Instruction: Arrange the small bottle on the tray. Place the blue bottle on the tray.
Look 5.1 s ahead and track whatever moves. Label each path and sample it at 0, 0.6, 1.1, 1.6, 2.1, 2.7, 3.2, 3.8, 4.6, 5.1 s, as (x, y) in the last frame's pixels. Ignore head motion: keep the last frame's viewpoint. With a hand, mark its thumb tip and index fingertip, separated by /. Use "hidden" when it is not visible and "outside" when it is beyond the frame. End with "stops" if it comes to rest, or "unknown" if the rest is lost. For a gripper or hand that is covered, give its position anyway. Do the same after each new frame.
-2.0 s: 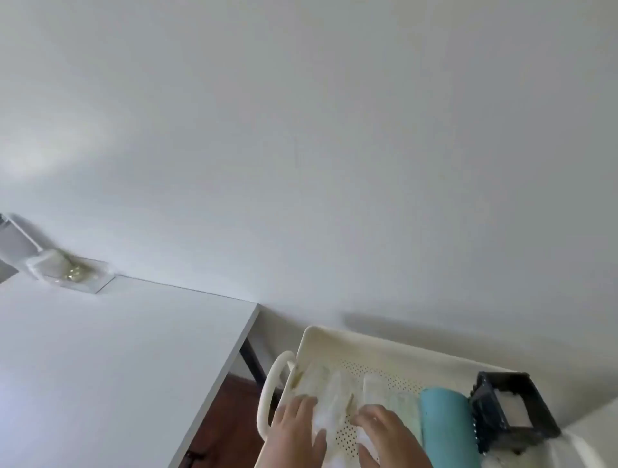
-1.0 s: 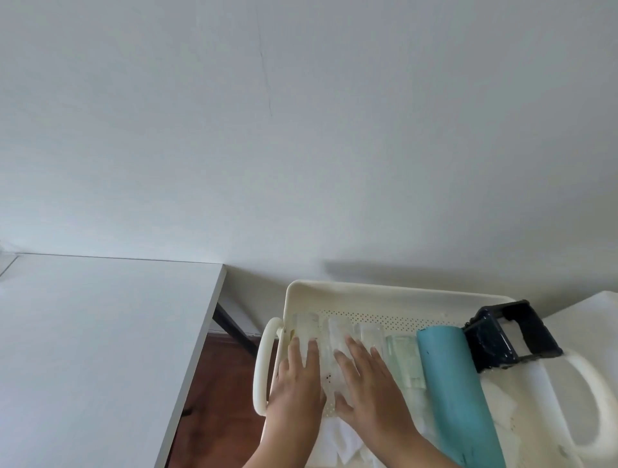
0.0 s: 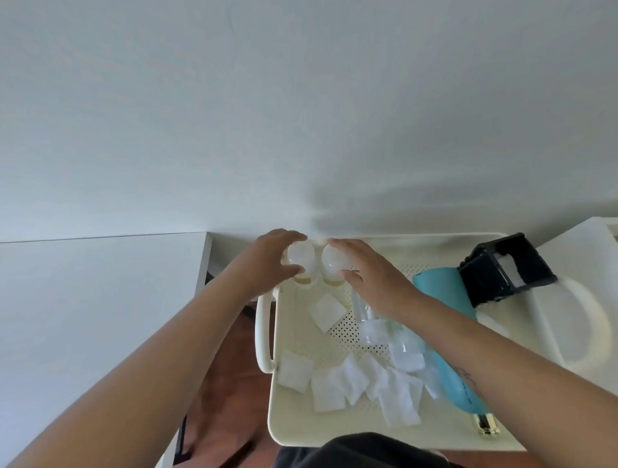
small clear bottle with white cap: (371, 320) (371, 320) (371, 320) (371, 320) (371, 320) (379, 278) (378, 261) (373, 259) hidden hidden
small greenish bottle with white cap: (406, 345) (406, 345) (406, 345) (406, 345) (406, 345) (416, 287) (407, 270) (398, 260) stops
blue bottle with gold cap: (448, 328) (448, 328) (448, 328) (448, 328) (448, 328) (448, 328) (448, 328) (448, 328) (455, 325) (465, 325)
left hand: (302, 267)/(306, 236) (307, 262)/(296, 233) (356, 292)/(347, 259) (376, 361)/(380, 327) (366, 367)/(379, 333) (371, 312)/(369, 278) (373, 260)/(371, 231) (365, 257)/(372, 226) (404, 270)/(411, 235) (398, 275)/(408, 236)
right hand: (345, 269)/(332, 240) (339, 265)/(330, 232) (394, 302)/(386, 276) (403, 358)/(404, 329) (409, 362)/(394, 330) (417, 308)/(405, 283) (401, 269)/(394, 246) (407, 260)/(391, 238) (433, 386)/(458, 332) (457, 388)/(477, 335)

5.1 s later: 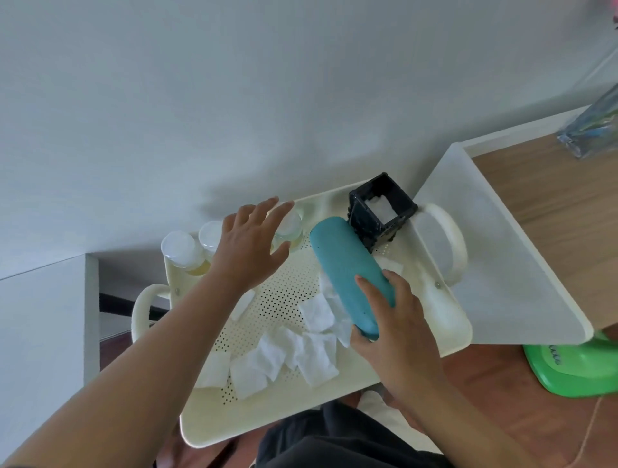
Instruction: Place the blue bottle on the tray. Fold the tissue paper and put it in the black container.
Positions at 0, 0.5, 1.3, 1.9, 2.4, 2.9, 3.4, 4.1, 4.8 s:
blue bottle with gold cap: (351, 273) (331, 229) (321, 206) (327, 202) stops
white square tissue: (316, 314) (316, 314) (316, 314) (316, 314) (316, 314) (309, 303) (368, 221) (386, 202) (371, 204)
white square tissue: (242, 305) (242, 305) (242, 305) (242, 305) (240, 293) (243, 288) (283, 268) (324, 267) (348, 251)
left hand: (287, 244)/(287, 203) (288, 243)/(287, 202) (286, 241)/(283, 202) (223, 304)/(217, 292) (223, 297)/(218, 299) (232, 291)/(228, 288) (279, 278)/(278, 279) (321, 276)/(320, 280) (344, 261)/(346, 261)
right hand: (355, 333)/(360, 279) (340, 246)/(338, 214) (316, 208)/(306, 174) (275, 282)/(270, 274) (307, 300)/(309, 289) (313, 290)/(310, 288) (377, 202)/(370, 204) (379, 204)/(377, 194) (373, 232)/(379, 211)

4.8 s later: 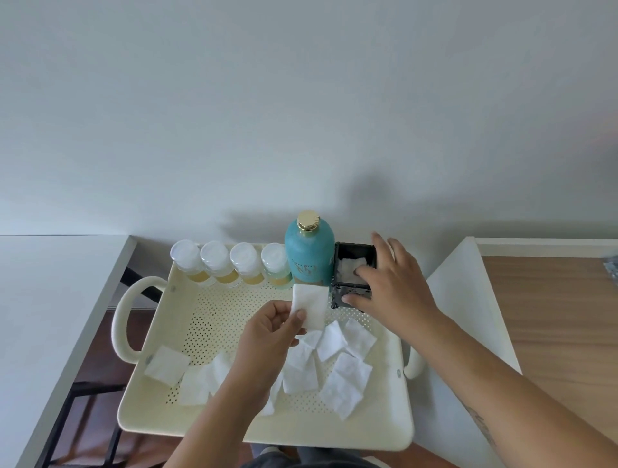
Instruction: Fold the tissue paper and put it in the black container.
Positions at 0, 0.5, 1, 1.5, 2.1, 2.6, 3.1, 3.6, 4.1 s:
white square tissue: (310, 305) (349, 271) (351, 269) (343, 270) (348, 271) (348, 271) hidden hidden hidden
white square tissue: (167, 365) (167, 365) hidden hidden (185, 345) (277, 324) (354, 261) (352, 268) (345, 270)
left hand: (301, 312)/(303, 313) (306, 301)/(303, 298) (180, 351)/(174, 339) (173, 367)/(171, 372) (193, 339)/(193, 344) (268, 328)/(268, 325) (203, 355)/(198, 341) (202, 370)/(193, 353) (188, 367)/(187, 359)
right hand: (344, 295)/(360, 278) (358, 258)/(355, 257) (363, 258)/(361, 256) (353, 266)/(350, 280) (352, 270)/(353, 277) (283, 321)/(280, 318) (362, 245)/(368, 259) (357, 255)/(355, 252) (359, 259)/(359, 275)

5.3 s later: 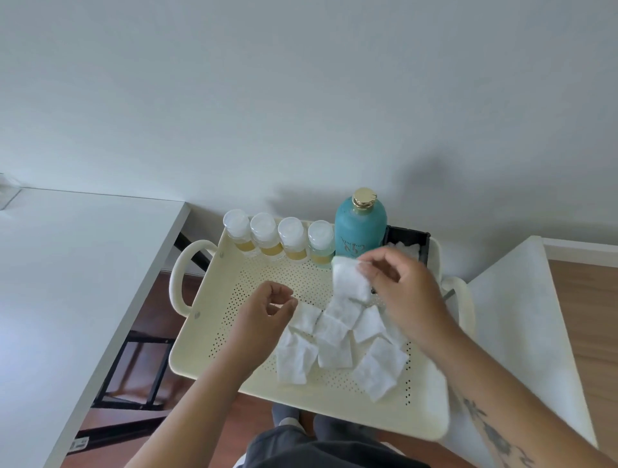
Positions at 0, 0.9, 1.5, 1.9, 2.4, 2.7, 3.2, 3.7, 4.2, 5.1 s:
white square tissue: (351, 279) (399, 252) (393, 255) (403, 258) hidden hidden hidden hidden hidden hidden
white square tissue: (305, 317) (307, 313) (314, 290) (334, 295) (402, 251) (401, 251) (397, 252) (397, 254) (397, 254) hidden
white square tissue: (278, 337) (278, 337) (278, 337) (278, 337) (278, 337) (278, 337) (278, 337) (275, 327) (330, 304) (400, 251)
left hand: (294, 300)/(292, 296) (292, 312)/(291, 314) (304, 294)/(301, 295) (327, 291)/(325, 288) (270, 312)/(266, 306) (265, 322)/(260, 315) (265, 324)/(265, 327) (261, 318)/(260, 321) (320, 297)/(318, 298) (290, 349)/(283, 345)
right hand: (360, 265)/(359, 266) (417, 248)/(415, 247) (398, 254)/(398, 269) (337, 291)/(343, 285) (422, 244)/(419, 255) (417, 250)/(422, 254) (404, 258)/(398, 270) (407, 256)/(406, 263) (333, 296)/(337, 295) (412, 249)/(418, 249)

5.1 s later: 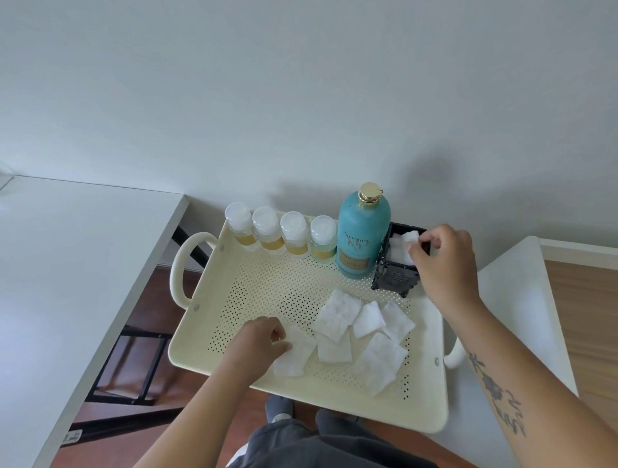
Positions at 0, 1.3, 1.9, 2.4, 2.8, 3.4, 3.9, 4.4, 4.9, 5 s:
white square tissue: (293, 351) (320, 319) (373, 258) (403, 245) (408, 245) (406, 245) (406, 252) (404, 249) hidden hidden
white square tissue: hidden (313, 326) (305, 307) (309, 314) (309, 315) (310, 314) (310, 312) (328, 299) (403, 259) (414, 246)
left hand: (290, 343)/(284, 338) (307, 312)/(306, 315) (298, 296)/(298, 299) (304, 299)/(304, 299) (303, 297)/(305, 298) (306, 298)/(307, 299) (306, 295)/(308, 296) (322, 280)/(323, 282) (341, 274)/(341, 268) (330, 294)/(328, 289)
right hand: (415, 245)/(420, 245) (334, 304)/(334, 299) (388, 248)/(384, 246) (417, 229)/(412, 233) (410, 217)/(410, 228) (408, 239)/(410, 226) (404, 230)/(402, 234) (400, 246)/(408, 253) (409, 255)/(411, 261) (420, 241)/(422, 246)

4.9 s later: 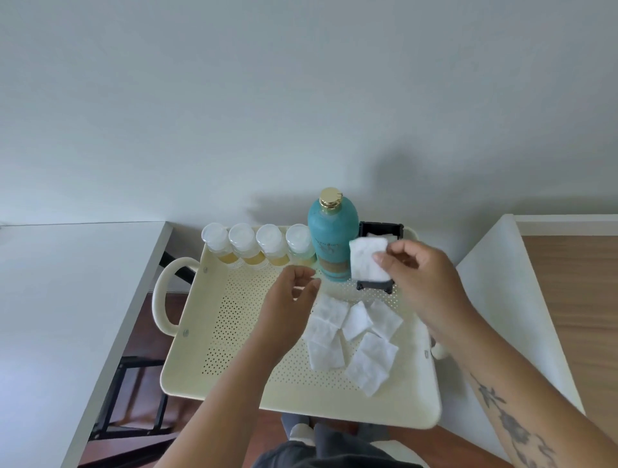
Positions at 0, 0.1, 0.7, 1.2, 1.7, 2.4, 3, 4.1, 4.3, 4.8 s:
white square tissue: (369, 259) (380, 243) (378, 244) (374, 245) (374, 245) (374, 245) hidden hidden hidden hidden
white square tissue: (356, 320) (356, 320) (356, 320) (356, 320) (352, 306) (346, 284) (379, 245) hidden hidden hidden
white square tissue: (331, 310) (331, 310) (331, 310) (317, 296) (301, 292) (286, 290) (285, 292) (375, 245) (383, 249) (371, 242)
white square tissue: (321, 330) (321, 330) (321, 330) (321, 330) (307, 319) (310, 313) (308, 313) (316, 315) (317, 309) (321, 317)
left hand: (317, 281)/(316, 275) (311, 301)/(310, 297) (325, 313)/(314, 307) (309, 300)/(304, 301) (292, 297)/(288, 298) (278, 294)/(279, 285) (277, 296)/(277, 289) (306, 298)/(304, 289) (306, 306)/(302, 292) (302, 305)/(305, 301)
right hand: (376, 253)/(379, 259) (386, 238)/(389, 242) (384, 255)/(384, 250) (369, 270)/(370, 271) (315, 303)/(327, 279) (346, 285)/(351, 283) (386, 239)/(380, 242) (387, 227)/(383, 228) (383, 222)/(374, 225) (388, 246)/(381, 246)

